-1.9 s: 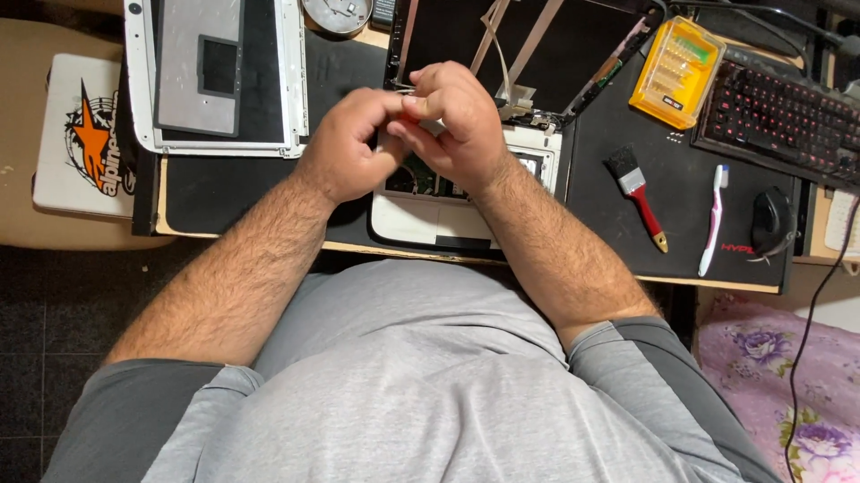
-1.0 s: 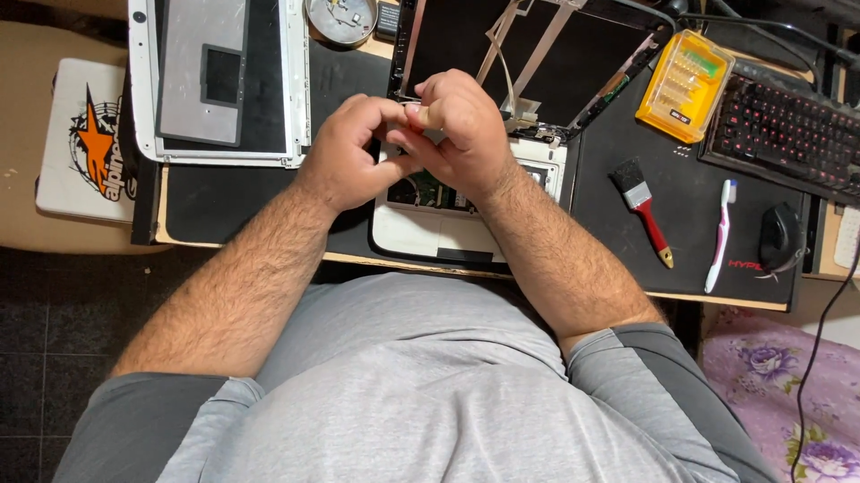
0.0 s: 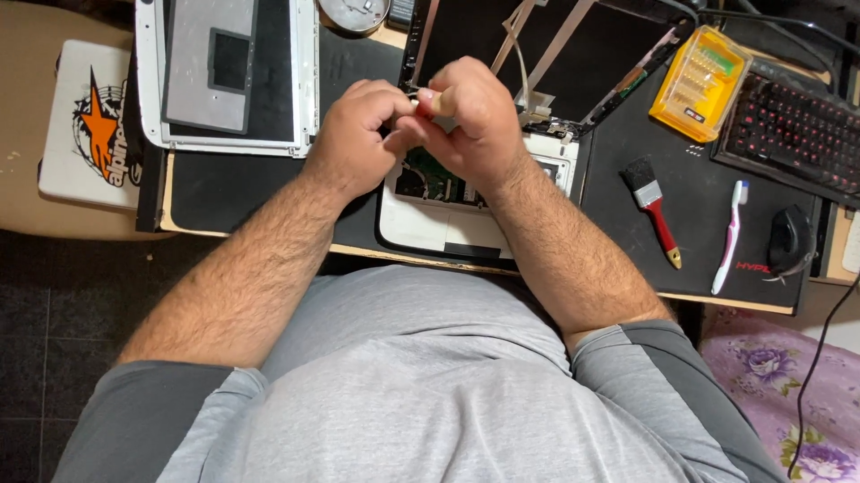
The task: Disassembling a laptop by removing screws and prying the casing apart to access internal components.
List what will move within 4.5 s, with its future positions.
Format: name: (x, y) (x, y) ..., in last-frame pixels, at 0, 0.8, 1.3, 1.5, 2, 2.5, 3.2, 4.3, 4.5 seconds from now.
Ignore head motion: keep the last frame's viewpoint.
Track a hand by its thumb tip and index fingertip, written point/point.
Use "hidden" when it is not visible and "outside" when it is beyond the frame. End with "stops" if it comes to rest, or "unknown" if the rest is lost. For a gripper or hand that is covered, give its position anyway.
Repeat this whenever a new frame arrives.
red and orange screwdriver: (423, 110) (422, 116) (424, 117) (424, 118) (508, 116) (642, 234) (616, 228) (608, 230) (600, 227)
left hand: (429, 128)/(420, 122) (413, 125)/(423, 133) (401, 117)/(406, 96) (398, 117)/(405, 97) (397, 121)/(406, 109) (411, 133)/(421, 130) (424, 205)/(427, 202) (415, 82)/(402, 16) (395, 18)/(382, 52)
right hand: (403, 115)/(437, 112) (402, 121)/(436, 116) (403, 125)/(430, 114) (409, 122)/(433, 111) (490, 107)/(522, 95) (671, 224)/(684, 227) (636, 222)/(653, 219) (612, 244)/(616, 244) (559, 294)/(561, 279)

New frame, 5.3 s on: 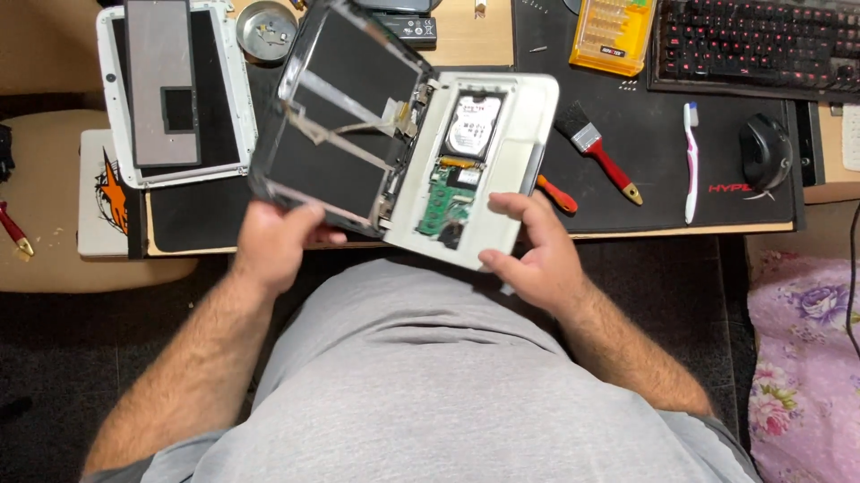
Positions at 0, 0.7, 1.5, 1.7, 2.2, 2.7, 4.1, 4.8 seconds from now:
partly disassembled white laptop: (417, 154) (419, 142) (408, 118) stops
left hand: (316, 208)/(318, 184) (346, 264)/(355, 258) (354, 245)/(333, 238) (370, 250)/(343, 246) (365, 249)/(341, 248) (346, 220)/(334, 220) (243, 137)/(135, 97) (244, 145)/(145, 88)
right hand: (479, 259)/(493, 199) (527, 107)/(541, 61) (494, 6)/outside (496, 12)/(516, 3) (515, 37)/(529, 10) (510, 204)/(521, 187) (479, 233)/(483, 220) (478, 233)/(482, 223)

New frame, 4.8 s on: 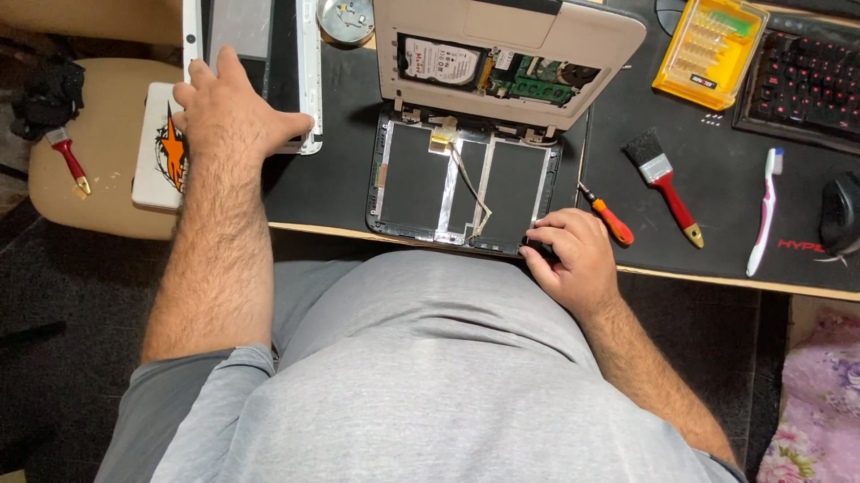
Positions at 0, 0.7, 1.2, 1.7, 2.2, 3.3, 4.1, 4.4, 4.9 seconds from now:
partly disassembled white laptop: (473, 118) (473, 118) (474, 121) (465, 163) (498, 156) (478, 110) stops
silver metal plate with cutout: (242, 30) (242, 30) (242, 30) (242, 30) (242, 30) (235, 37) (268, 56) (413, 138) (488, 148)
left hand: (306, 121)/(222, 51) (331, 81)/(282, 6) (395, 7)/(405, 7) (333, 150)/(326, 123) (402, 278)/(405, 249) (274, 87)/(203, 45) (253, 132)/(204, 43) (349, 186)/(364, 116) (428, 168)/(461, 133)
right hand: (523, 245)/(529, 237) (517, 252)/(529, 237) (524, 254)/(537, 241) (554, 281)/(652, 203) (606, 177)/(631, 146) (638, 131)/(679, 81) (614, 242)/(632, 211) (571, 242)/(579, 223) (527, 222)/(542, 191)

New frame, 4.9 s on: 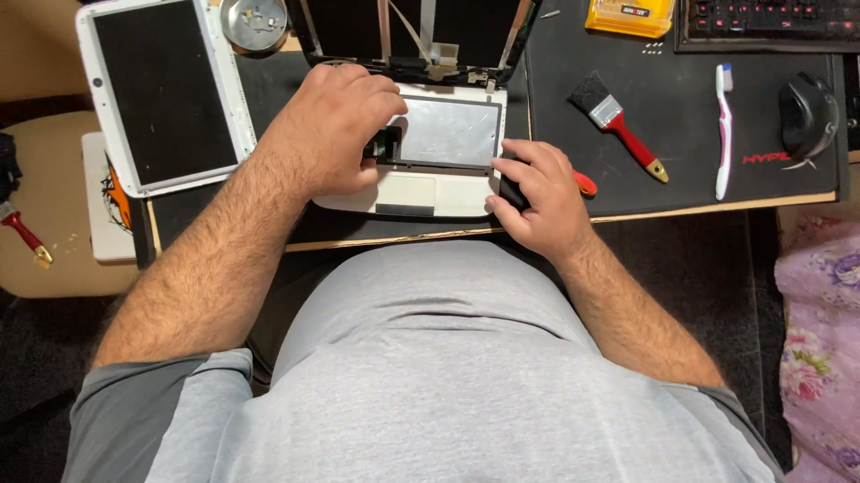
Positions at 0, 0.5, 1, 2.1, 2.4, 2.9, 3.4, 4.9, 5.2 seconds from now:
red and orange screwdriver: (583, 182) (583, 182) (583, 182) (583, 182) (583, 182) (583, 182) (583, 182) (571, 108) (546, 113)
silver metal plate with cutout: (419, 131) (418, 130) (405, 129) (408, 141) (384, 119) stops
left hand: (376, 163)/(400, 120) (371, 166)/(392, 128) (322, 116)/(328, 87) (354, 166)/(346, 130) (366, 166)/(373, 138) (482, 179)/(484, 157) (474, 176)/(478, 162) (470, 164)/(494, 139) (465, 174)/(484, 148)
right hand: (489, 195)/(496, 161) (478, 193)/(485, 156) (475, 194)/(484, 155) (470, 206)/(489, 153) (470, 204)/(488, 153) (472, 202)/(491, 151) (473, 202)/(490, 153) (575, 117)/(609, 100) (552, 123)/(577, 98)

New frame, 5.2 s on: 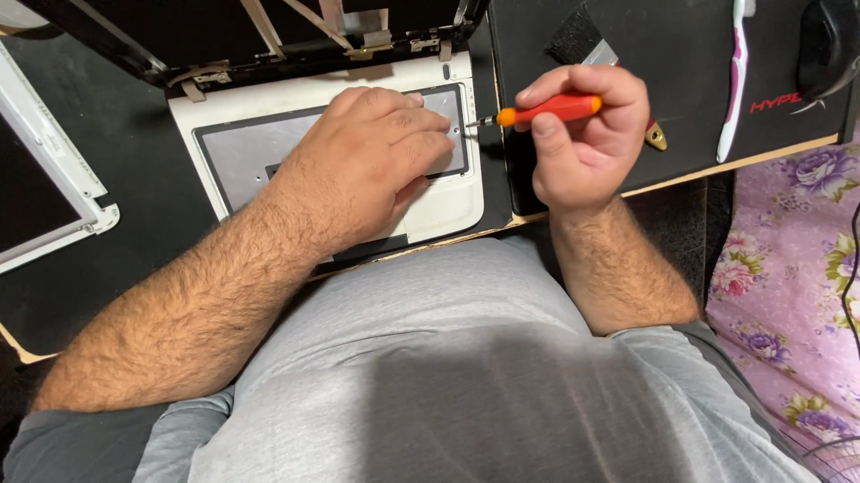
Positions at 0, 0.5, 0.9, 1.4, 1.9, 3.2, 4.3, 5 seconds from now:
red and orange screwdriver: (537, 113) (510, 132) (515, 132) (509, 166) (510, 174) (554, 138) stops
left hand: (425, 181)/(447, 151) (431, 171)/(437, 165) (425, 173)/(441, 157) (445, 168)/(439, 166) (440, 166)/(437, 168) (438, 233)/(427, 150) (427, 257)/(414, 172) (419, 213)/(389, 181)
right hand: (543, 117)/(578, 79) (507, 141)/(527, 111) (511, 138)/(532, 110) (510, 182)/(543, 154) (508, 188)/(536, 160) (557, 142)/(591, 117) stops

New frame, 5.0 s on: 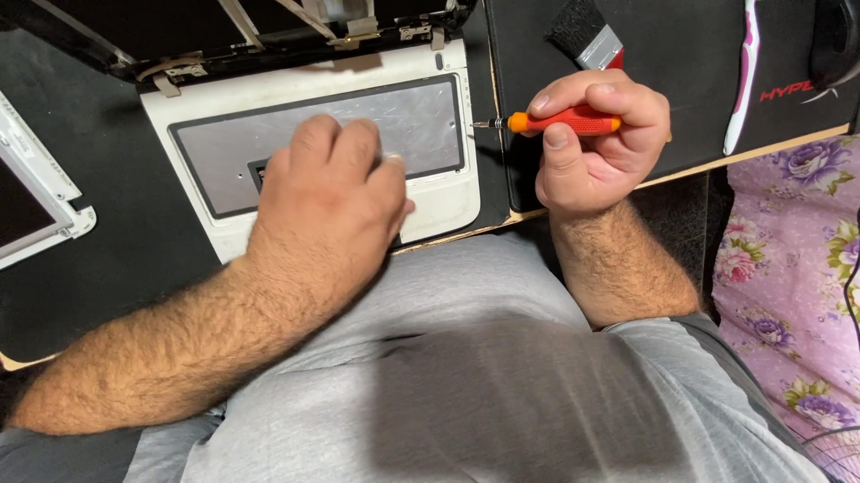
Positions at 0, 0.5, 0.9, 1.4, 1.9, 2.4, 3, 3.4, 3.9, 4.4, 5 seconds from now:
red and orange screwdriver: (551, 122) (551, 122) (551, 121) (556, 118) (555, 116) (555, 114) (557, 114) (518, 109) (507, 108) (491, 114) (477, 104)
left hand: (411, 207)/(378, 174) (354, 181)/(365, 180) (344, 193)/(350, 202) (426, 239)/(431, 128) (415, 245)/(443, 159) (427, 232)/(433, 157) (439, 229)/(443, 154) (440, 224)/(445, 153) (433, 235)/(446, 153) (434, 235)/(447, 153) (440, 230)/(446, 156)
right hand: (559, 127)/(597, 99) (558, 124)/(594, 99) (558, 126)/(596, 97) (566, 120)/(605, 94) (565, 122)/(607, 93) (565, 120)/(606, 92) (566, 116)/(605, 86) (514, 114)/(549, 82) (507, 110)/(541, 78) (475, 118)/(506, 93) (498, 121)/(494, 64)

